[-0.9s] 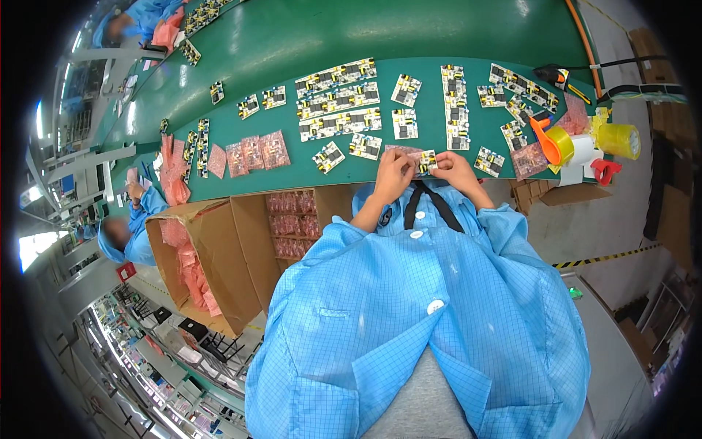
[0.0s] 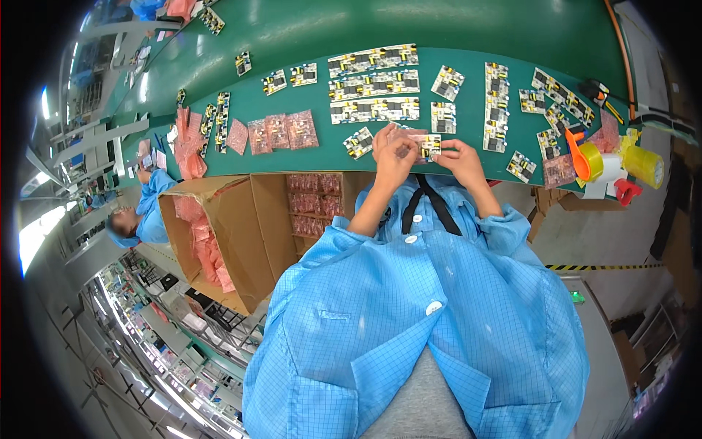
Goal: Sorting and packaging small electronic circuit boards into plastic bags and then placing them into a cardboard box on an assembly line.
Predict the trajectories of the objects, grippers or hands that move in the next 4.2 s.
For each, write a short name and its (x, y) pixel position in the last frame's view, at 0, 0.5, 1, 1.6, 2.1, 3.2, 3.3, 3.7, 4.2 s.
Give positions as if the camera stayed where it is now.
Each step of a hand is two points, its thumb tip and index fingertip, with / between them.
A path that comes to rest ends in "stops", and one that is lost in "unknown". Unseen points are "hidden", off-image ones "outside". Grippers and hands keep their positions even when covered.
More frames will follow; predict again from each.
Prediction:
small circuit board: (430, 148) (393, 125) (367, 117) (345, 123) (326, 137) (308, 148) (309, 146) (313, 127) (312, 116)
pink bubble-wrap bag: (409, 144) (362, 122) (339, 121) (319, 130) (315, 146) (312, 146) (313, 144) (315, 126) (311, 117)
circuit board packed in pink bag: (302, 130) (302, 130) (302, 130) (302, 130) (302, 130) (326, 137) (327, 134) (324, 113) (324, 101)
left hand: (415, 152)/(413, 147) (369, 135)/(367, 131) (349, 129)/(346, 125) (289, 127)/(295, 113) (329, 151)/(322, 122) (304, 146)/(316, 121) (301, 143)/(319, 122) (317, 142)/(312, 125) (294, 145)/(296, 141)
right hand: (436, 158)/(440, 146) (395, 133)/(401, 119) (368, 129)/(373, 113) (358, 125)/(355, 110) (346, 135)/(339, 120) (331, 143)/(327, 131) (332, 143)/(328, 131) (331, 138)/(329, 122) (334, 130)/(337, 111)

